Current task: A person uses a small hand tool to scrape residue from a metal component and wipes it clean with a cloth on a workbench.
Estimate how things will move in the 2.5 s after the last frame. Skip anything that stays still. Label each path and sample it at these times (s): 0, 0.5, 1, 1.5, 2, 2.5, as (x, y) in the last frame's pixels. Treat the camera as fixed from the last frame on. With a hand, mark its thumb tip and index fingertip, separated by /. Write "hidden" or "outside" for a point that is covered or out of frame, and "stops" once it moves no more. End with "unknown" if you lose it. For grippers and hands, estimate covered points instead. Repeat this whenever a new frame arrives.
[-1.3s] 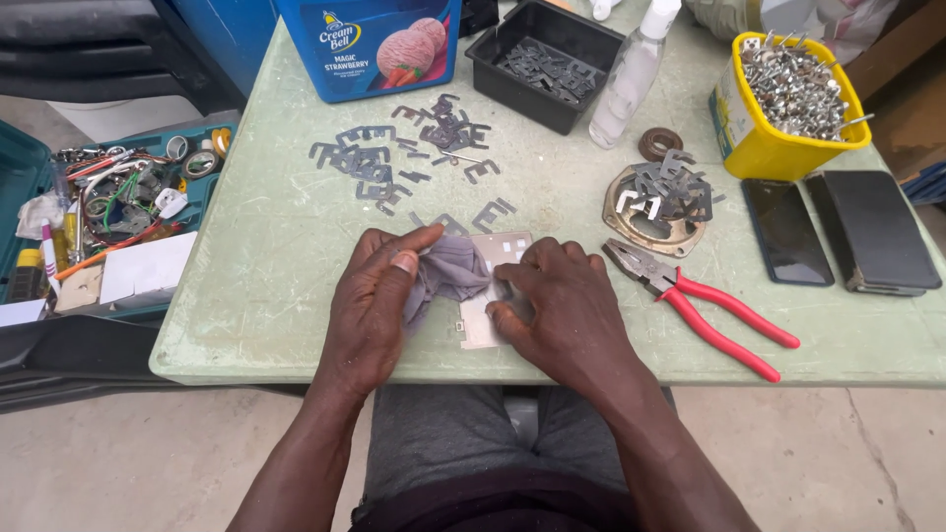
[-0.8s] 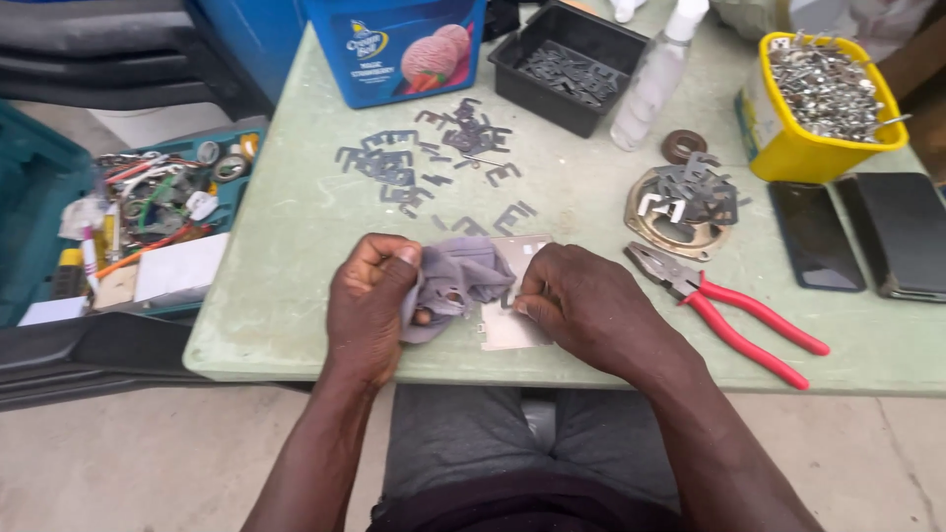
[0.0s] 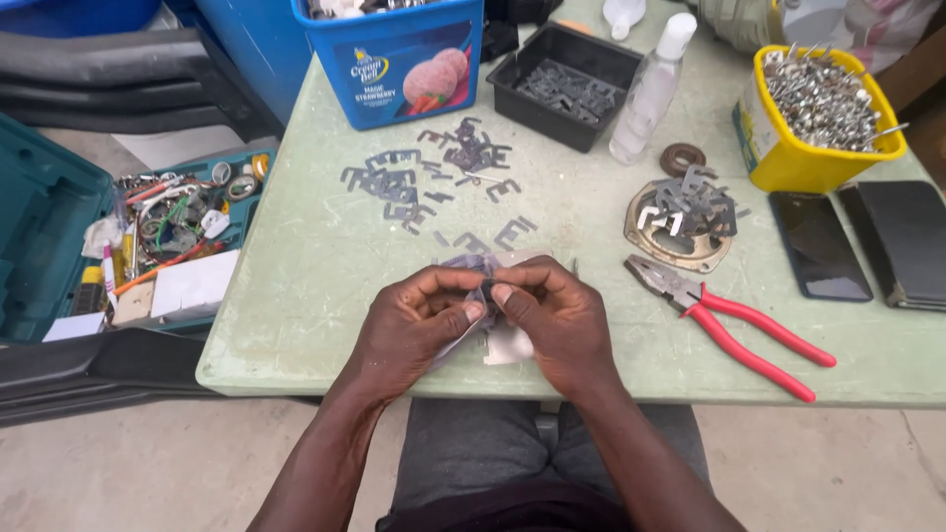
left hand: (483, 310)/(483, 276) (480, 290)/(490, 313) (478, 299)/(484, 326) (487, 301)/(484, 323) (444, 274)/(465, 328) (471, 294)/(454, 336)
right hand: (498, 290)/(496, 276) (504, 288)/(498, 276) (498, 300)/(496, 300) (499, 299)/(496, 305) (506, 296)/(503, 302) (497, 294)/(501, 312)

